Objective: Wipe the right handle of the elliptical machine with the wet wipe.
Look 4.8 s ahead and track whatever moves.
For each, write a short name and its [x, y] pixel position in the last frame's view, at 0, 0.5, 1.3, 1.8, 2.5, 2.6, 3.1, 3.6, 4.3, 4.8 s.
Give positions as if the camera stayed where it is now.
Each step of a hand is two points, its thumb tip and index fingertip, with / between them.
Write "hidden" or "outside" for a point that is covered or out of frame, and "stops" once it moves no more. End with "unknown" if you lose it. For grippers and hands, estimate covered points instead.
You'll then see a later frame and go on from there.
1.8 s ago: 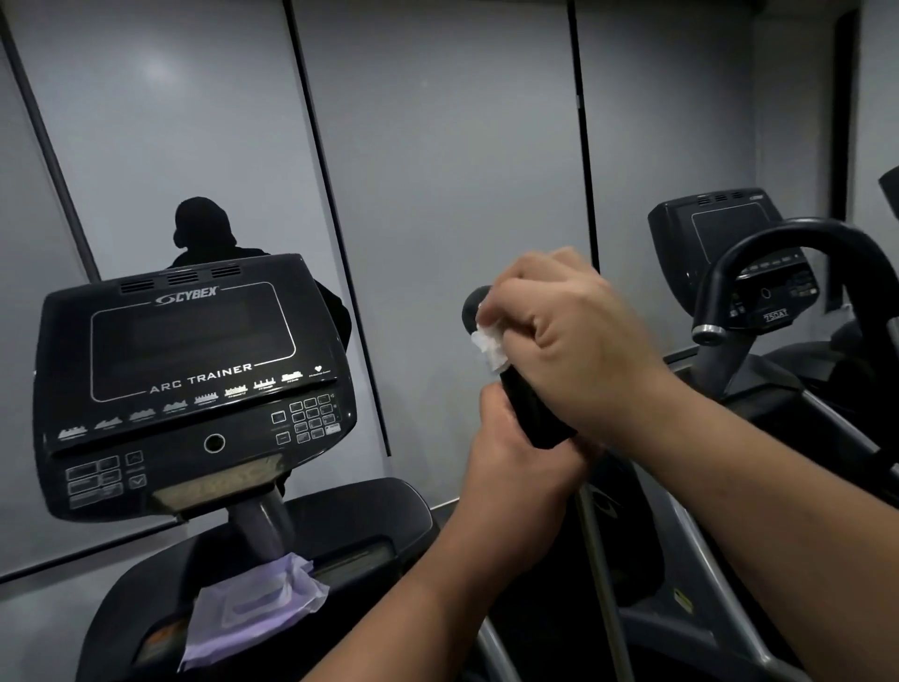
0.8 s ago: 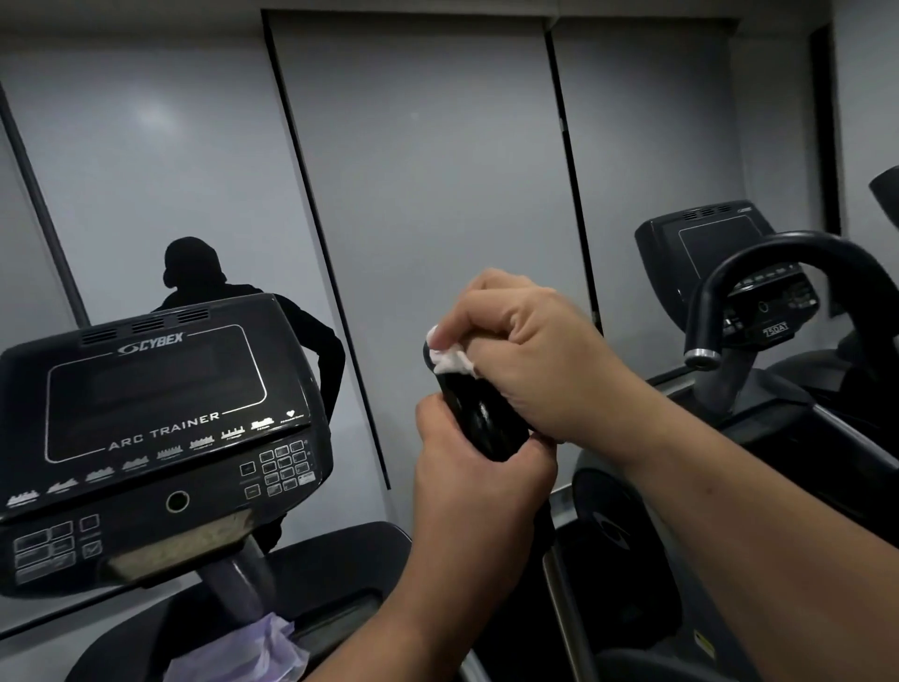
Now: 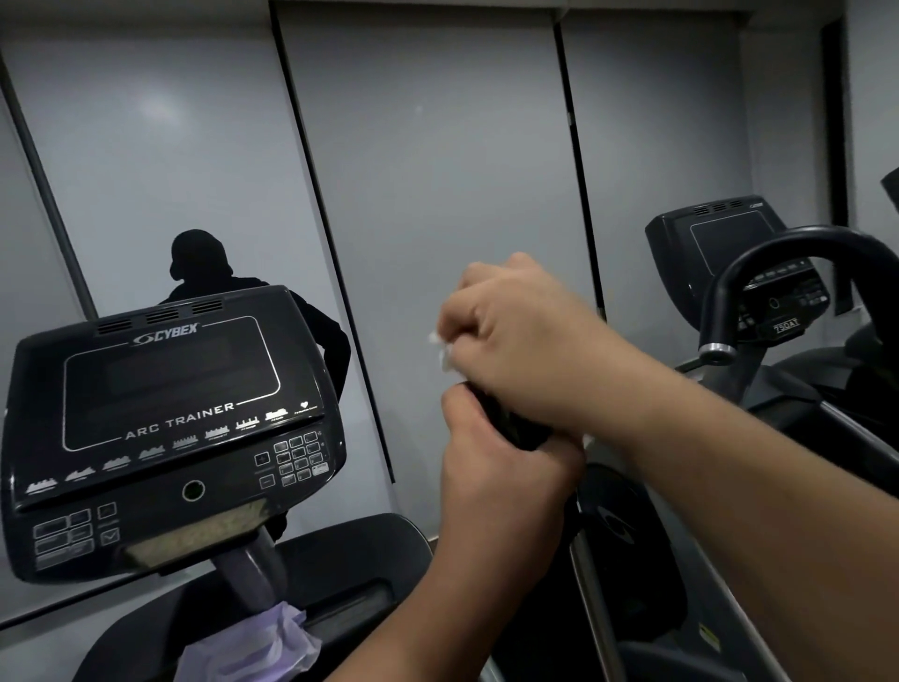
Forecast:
white wet wipe: [442, 350] [440, 344] [464, 321] [470, 316] [478, 310] [462, 316] [476, 304] [509, 325] [523, 355] [517, 358]
right hand: [449, 329]/[444, 346] [451, 336]/[439, 349] [438, 334]/[440, 345] [448, 329]/[432, 345] [493, 316]/[469, 317] [494, 316]/[463, 320] [474, 309]/[474, 304] [486, 326]/[489, 331] [505, 341]/[506, 347] [509, 351]/[510, 354]

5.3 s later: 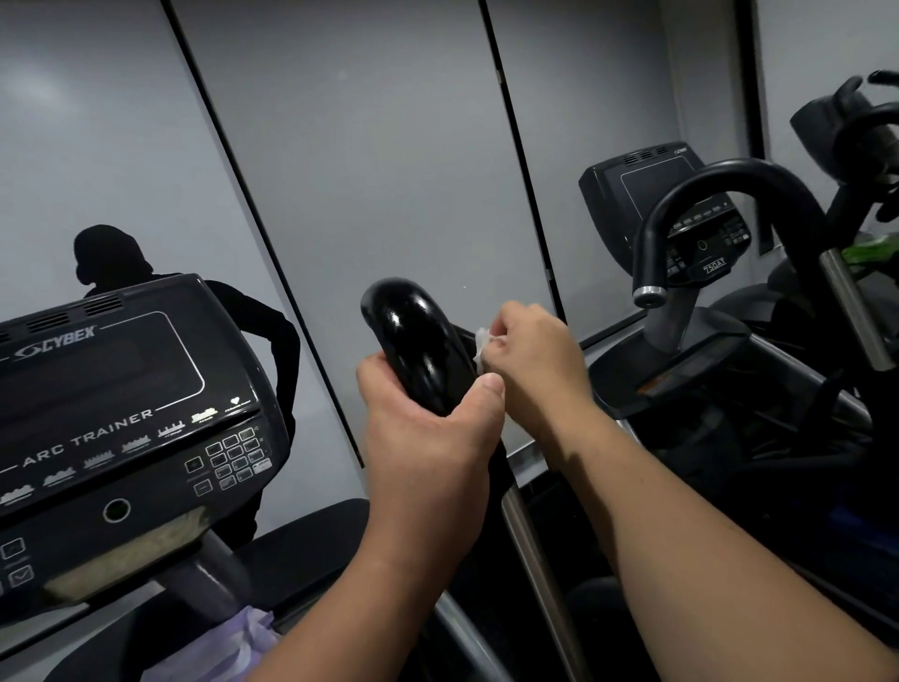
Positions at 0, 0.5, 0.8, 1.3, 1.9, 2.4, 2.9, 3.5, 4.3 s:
white wet wipe: [485, 343] [497, 350] [504, 342] [482, 330] [456, 316] [482, 325] [503, 335] [487, 332] hidden
right hand: [488, 326]/[492, 335] [500, 343]/[500, 352] [511, 331]/[512, 342] [492, 332]/[477, 333] [456, 321]/[448, 314] [489, 316]/[487, 328] [514, 331]/[495, 342] [503, 339]/[477, 347] [482, 327]/[453, 334]

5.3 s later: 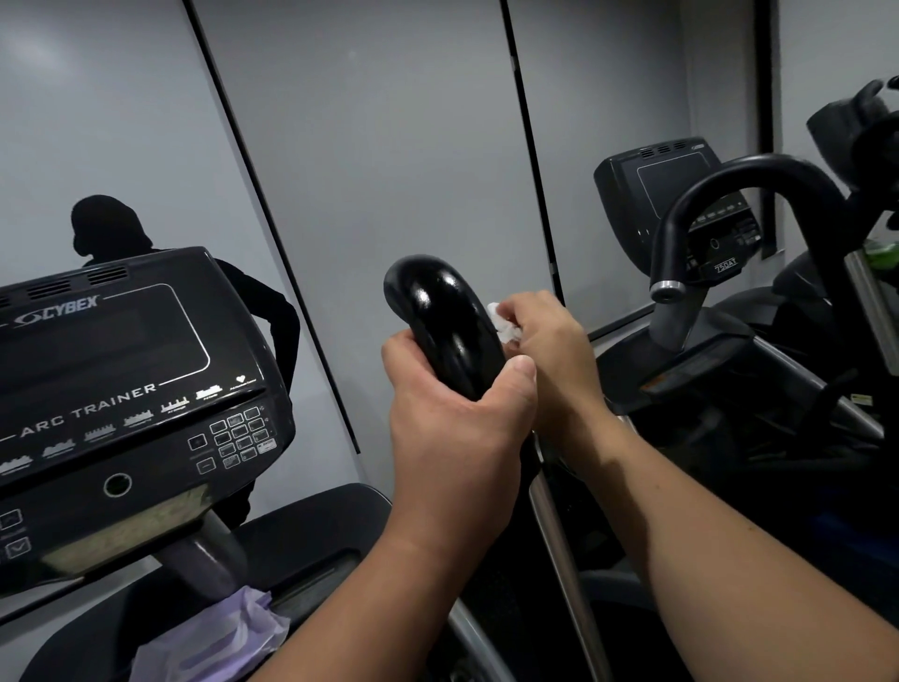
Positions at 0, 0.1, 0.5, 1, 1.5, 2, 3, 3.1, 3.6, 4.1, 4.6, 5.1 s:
white wet wipe: [503, 325] [523, 326] [512, 341] [514, 343] [498, 325] [518, 334] [528, 329] [520, 327] [510, 321] [501, 315] [491, 309] [456, 295]
right hand: [509, 334]/[501, 317] [521, 333]/[515, 326] [513, 346]/[517, 351] [519, 353]/[524, 353] [495, 323]/[493, 327] [521, 333]/[509, 335] [518, 317]/[497, 330] [513, 305]/[501, 338] [497, 321]/[485, 347] [507, 326]/[490, 339] [489, 311]/[461, 325] [477, 300]/[444, 304]

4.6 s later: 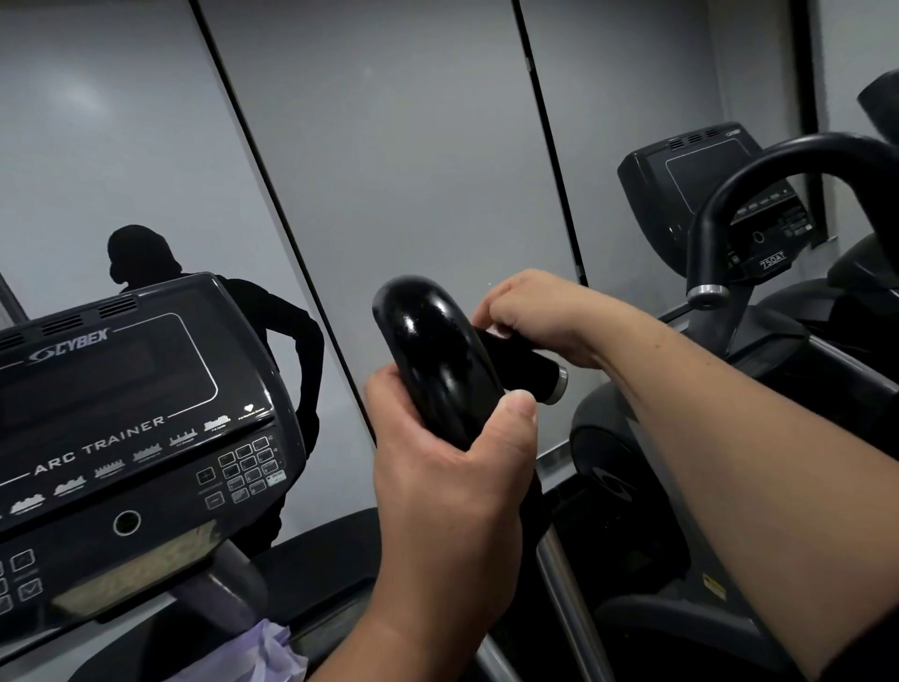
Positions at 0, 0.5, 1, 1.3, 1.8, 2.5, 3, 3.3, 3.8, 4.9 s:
white wet wipe: [503, 329] [462, 316] [416, 302] [385, 292] [401, 258] [376, 291] [416, 353] [412, 348] [468, 380] [374, 341]
left hand: [535, 395]/[474, 375] [531, 402]/[469, 381] [535, 394]/[467, 369] [534, 394]/[459, 362] [373, 275]/[395, 248] [371, 312]/[378, 315] [425, 358]/[409, 356] [416, 350]/[402, 357] [477, 377]/[458, 383] [384, 333]/[371, 345]
right hand: [501, 331]/[470, 347] [488, 319]/[450, 326] [424, 303]/[414, 308] [425, 287]/[401, 287] [409, 277]/[382, 234] [374, 329]/[418, 311] [368, 325]/[412, 311] [368, 323]/[413, 308] [369, 328]/[413, 309] [418, 299]/[423, 321]

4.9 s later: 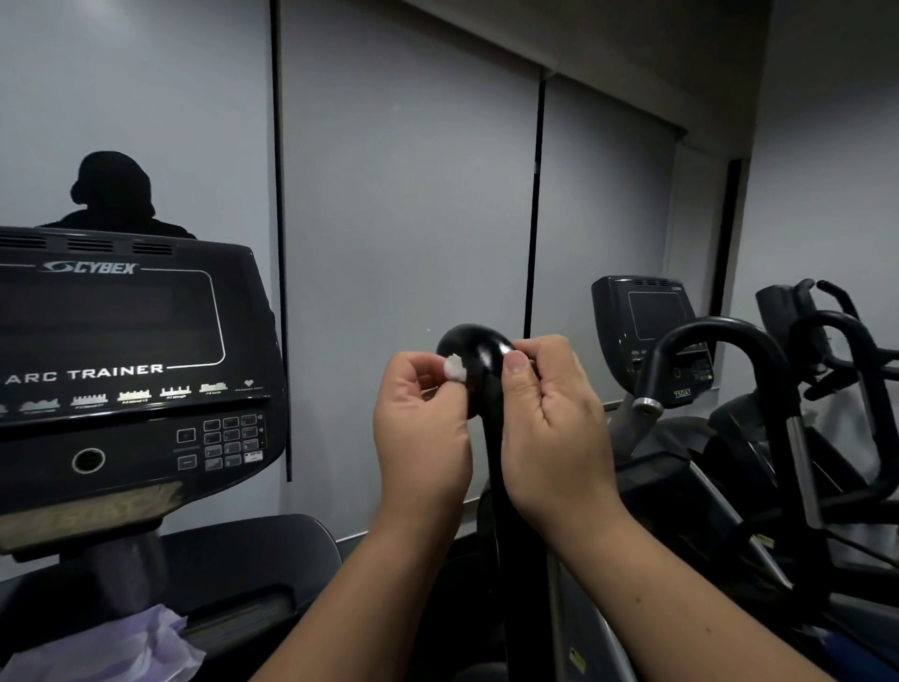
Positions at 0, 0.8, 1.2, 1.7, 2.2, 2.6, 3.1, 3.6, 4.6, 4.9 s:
white wet wipe: [455, 368] [500, 390] [533, 408] [553, 448] [552, 427] [561, 467] [534, 361] [540, 444] [552, 493] [558, 519]
left hand: [460, 364]/[457, 371] [482, 392]/[498, 387] [520, 419]/[522, 424] [533, 436]/[518, 448] [528, 420]/[515, 433] [534, 467]/[538, 473] [480, 381]/[527, 365] [491, 406]/[512, 355] [517, 456]/[514, 361] [538, 510]/[571, 460]
right hand: [517, 353]/[507, 368] [521, 369]/[504, 357] [521, 365]/[504, 357] [524, 364]/[506, 358] [545, 403]/[515, 363] [579, 450]/[558, 423] [528, 385]/[524, 355] [554, 442]/[550, 440] [562, 490]/[562, 499] [564, 522]/[566, 525]

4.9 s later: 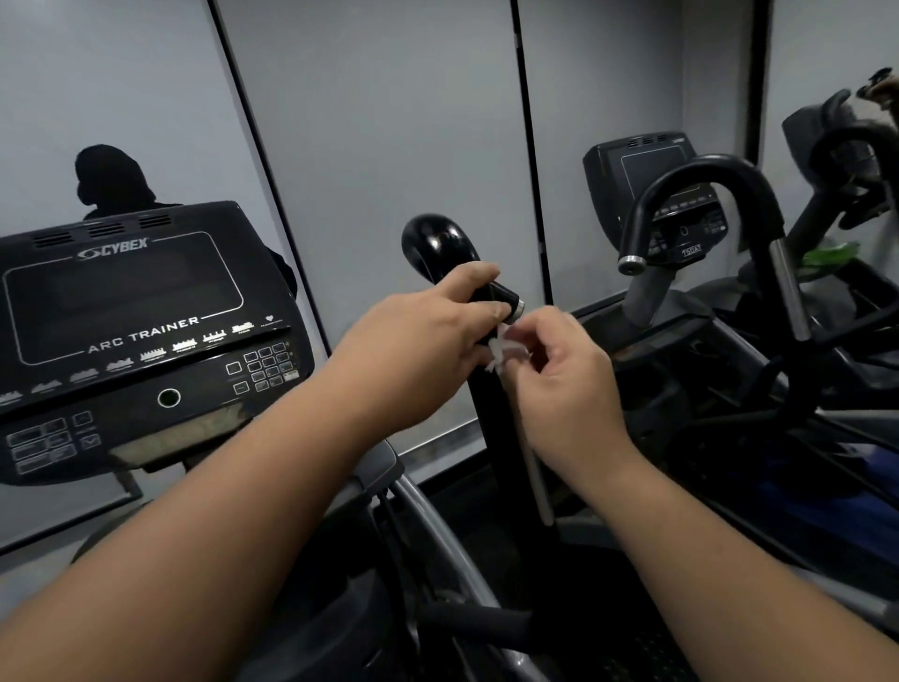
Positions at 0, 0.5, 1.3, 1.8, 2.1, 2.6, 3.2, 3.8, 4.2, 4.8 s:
white wet wipe: [504, 350] [514, 388] [533, 447] [526, 422] [532, 433] [541, 453] [522, 462] [486, 378] [479, 390] [481, 456]
left hand: [488, 347]/[513, 305] [474, 355]/[524, 304] [475, 340]/[520, 310] [473, 338]/[519, 313] [475, 338]/[520, 311] [479, 339]/[521, 312] [476, 339]/[519, 309] [475, 330]/[514, 316] stops
right hand: [512, 352]/[509, 352] [516, 392]/[512, 400] [535, 445]/[531, 454] [531, 421]/[525, 426] [535, 430]/[527, 436] [535, 453]/[530, 458] [518, 458]/[531, 466] [494, 370]/[512, 383] [494, 396]/[499, 400] [500, 478]/[494, 466]

